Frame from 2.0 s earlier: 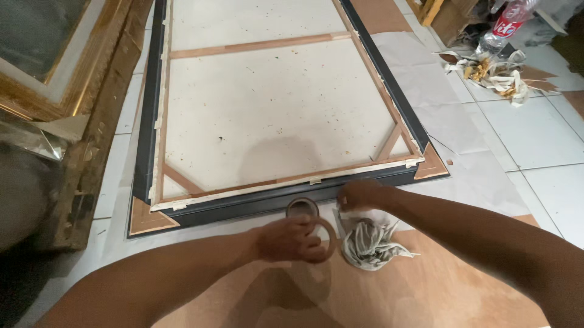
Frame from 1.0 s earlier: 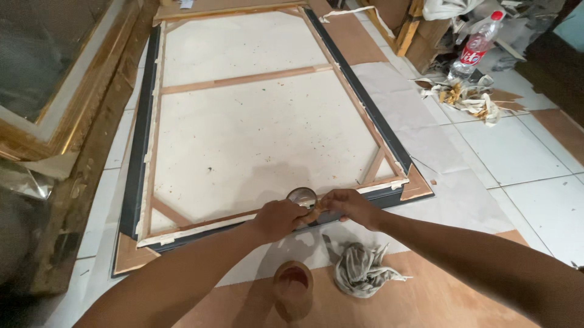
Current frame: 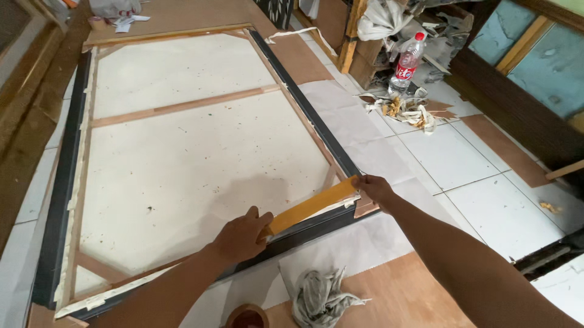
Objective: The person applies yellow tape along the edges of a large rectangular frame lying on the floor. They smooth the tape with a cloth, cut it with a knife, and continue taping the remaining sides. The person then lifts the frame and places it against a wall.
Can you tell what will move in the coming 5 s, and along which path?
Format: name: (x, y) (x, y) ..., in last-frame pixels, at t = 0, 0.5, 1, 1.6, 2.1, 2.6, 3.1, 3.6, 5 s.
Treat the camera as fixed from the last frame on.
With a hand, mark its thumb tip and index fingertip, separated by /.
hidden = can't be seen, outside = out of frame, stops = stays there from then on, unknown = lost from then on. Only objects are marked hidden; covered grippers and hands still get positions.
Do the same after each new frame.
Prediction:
yellow-brown tape roll: (262, 230) (275, 226) (275, 226) (274, 226) (275, 223) (279, 223) (273, 212) (277, 220) (282, 217)
crumpled grey-white cloth: (320, 298) (320, 298) (320, 298) (320, 298) (320, 298) (320, 298) (361, 219) (324, 224) (342, 232)
left hand: (260, 241)/(271, 219) (281, 234)/(280, 222) (280, 236)/(281, 223) (281, 235)/(278, 224) (280, 232)/(281, 221) (284, 234)/(283, 222) (281, 212)/(274, 212) (281, 225)/(277, 218) (283, 222)/(283, 215)
right hand: (351, 182)/(357, 187) (361, 191)/(364, 191) (356, 191)/(360, 194) (366, 193)/(362, 190) (362, 189)/(361, 190) (312, 243)/(316, 233) (346, 199)/(345, 194) (309, 216)/(301, 206) (337, 225)/(331, 205)

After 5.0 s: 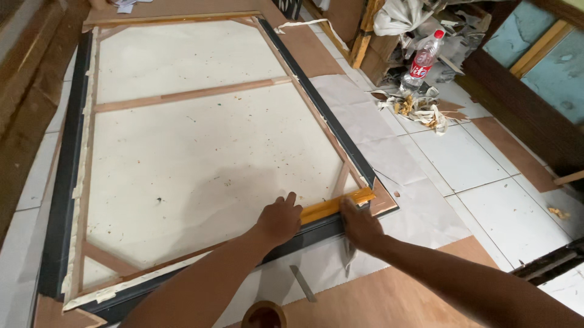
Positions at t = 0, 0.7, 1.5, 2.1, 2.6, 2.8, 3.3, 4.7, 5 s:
yellow-brown tape roll: (294, 216) (204, 244) (225, 238) (222, 243) (212, 251) (207, 251) (207, 251) (164, 272) (183, 262)
crumpled grey-white cloth: (350, 232) (346, 240) (309, 252) (360, 237) (246, 257) (265, 277) (290, 271) (291, 252) (270, 252)
left hand: (296, 222)/(295, 214) (197, 258)/(214, 226) (228, 251)/(226, 241) (225, 252)/(225, 240) (214, 265)/(219, 242) (185, 300)/(178, 233) (172, 313)/(176, 263) (171, 279)/(175, 266) (190, 267)/(190, 258)
right hand: (348, 226)/(341, 205) (346, 232)/(331, 209) (306, 248)/(293, 224) (360, 239)/(346, 208) (250, 276)/(229, 251) (260, 276)/(238, 255) (281, 267)/(260, 239) (288, 257)/(276, 231) (269, 264)/(255, 243)

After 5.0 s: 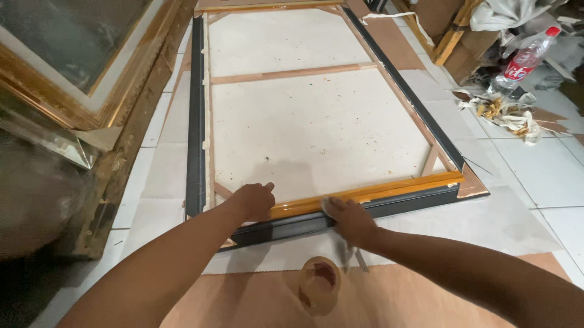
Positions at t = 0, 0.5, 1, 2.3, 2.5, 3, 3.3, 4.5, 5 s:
yellow-brown tape roll: (263, 210) (265, 210) (261, 215) (183, 233) (185, 232) (153, 214) (172, 229) (179, 230) (177, 230)
crumpled grey-white cloth: (336, 219) (403, 219) (293, 224) (237, 231) (258, 227) (340, 211) (337, 209) (311, 214) (233, 229)
left hand: (268, 215)/(268, 208) (267, 215)/(266, 208) (260, 227)/(264, 209) (194, 231)/(190, 232) (190, 236)/(200, 218) (168, 222)/(170, 202) (178, 229)/(180, 221) (187, 236)/(185, 223) (187, 234)/(185, 222)
right hand: (337, 227)/(326, 207) (399, 213)/(386, 193) (294, 238)/(276, 216) (236, 245)/(218, 228) (267, 240)/(242, 226) (348, 223)/(326, 207) (345, 221)/(324, 205) (319, 225)/(298, 208) (242, 242)/(222, 228)

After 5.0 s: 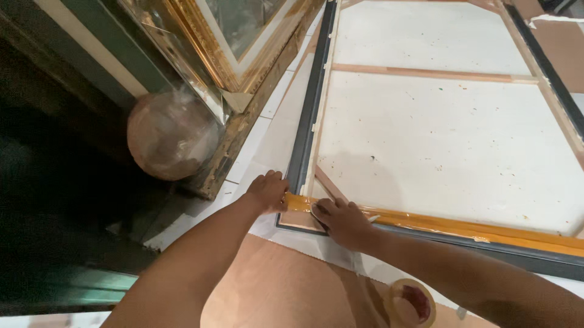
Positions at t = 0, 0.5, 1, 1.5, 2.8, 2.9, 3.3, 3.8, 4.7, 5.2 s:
yellow-brown tape roll: (278, 200) (278, 196) (281, 195) (272, 199) (259, 195) stops
crumpled grey-white cloth: (328, 216) (316, 210) (307, 210) (305, 210) (319, 212) (312, 209) (377, 226) (560, 291) stops
thin metal knife blade: (462, 313) (462, 313) (462, 313) (462, 313) (462, 313) (462, 313) (462, 313) (462, 313) (372, 203) (286, 201)
left hand: (284, 205)/(284, 194) (284, 206)/(285, 192) (285, 203)/(288, 193) (271, 209)/(276, 190) (278, 223)/(289, 208) (278, 224)/(291, 206) (297, 225)/(307, 212) (416, 272)/(444, 264) (292, 188)/(289, 175) (261, 205)/(270, 185)
right hand: (330, 231)/(315, 211) (321, 225)/(306, 205) (315, 220)/(303, 210) (306, 220)/(292, 209) (330, 224)/(306, 209) (319, 221)/(299, 204) (388, 239)/(360, 214) (492, 287)/(475, 263) (370, 204)/(372, 207) (287, 198)/(291, 207)

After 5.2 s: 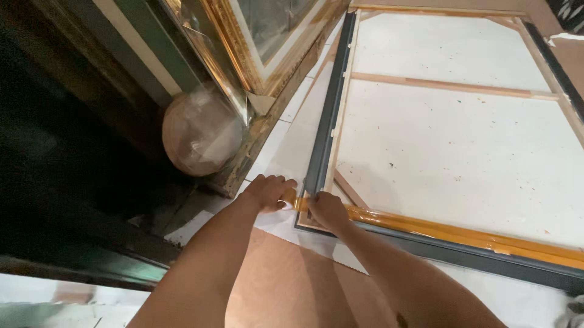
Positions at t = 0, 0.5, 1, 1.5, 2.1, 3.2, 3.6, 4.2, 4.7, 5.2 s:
yellow-brown tape roll: (286, 196) (286, 196) (272, 217) (298, 262) (298, 262) (298, 262) (298, 262) (298, 262) (317, 247) (444, 236)
crumpled grey-white cloth: (571, 310) (571, 310) (571, 310) (562, 303) (550, 295) (399, 221) (340, 209) (331, 203) (396, 241) (454, 297)
thin metal knife blade: (308, 202) (301, 205) (320, 241) (353, 262) stops
left hand: (284, 205)/(292, 186) (286, 201)/(293, 186) (291, 221)/(278, 221) (359, 263)/(347, 247) (398, 257)/(408, 239) (286, 212)/(304, 204) (282, 226)/(304, 211) (281, 227)/(296, 218) (310, 267)/(309, 255) (448, 257)/(433, 241)
right hand: (309, 200)/(311, 209) (303, 200)/(309, 209) (312, 235)/(320, 246) (397, 255)/(409, 253) (575, 297)/(567, 280) (391, 245)/(374, 225) (322, 235)/(317, 212) (312, 222)/(303, 207) (405, 251)/(395, 234) (477, 248)/(477, 228)

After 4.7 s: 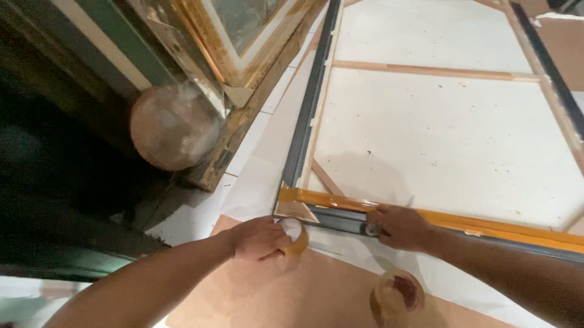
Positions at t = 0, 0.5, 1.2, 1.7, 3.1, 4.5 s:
yellow-brown tape roll: (291, 236) (413, 221) (430, 210) (500, 211) (513, 242) (514, 242)
crumpled grey-white cloth: (374, 228) (435, 281) stops
left hand: (283, 256)/(282, 244) (415, 241)/(403, 226) (440, 229)/(424, 223) (503, 218)/(486, 212) (528, 263)/(517, 247) (525, 253)/(522, 244)
right hand: (379, 237)/(370, 220) (441, 231)/(443, 211) (459, 209)/(454, 204) (540, 213)/(536, 216) outside outside

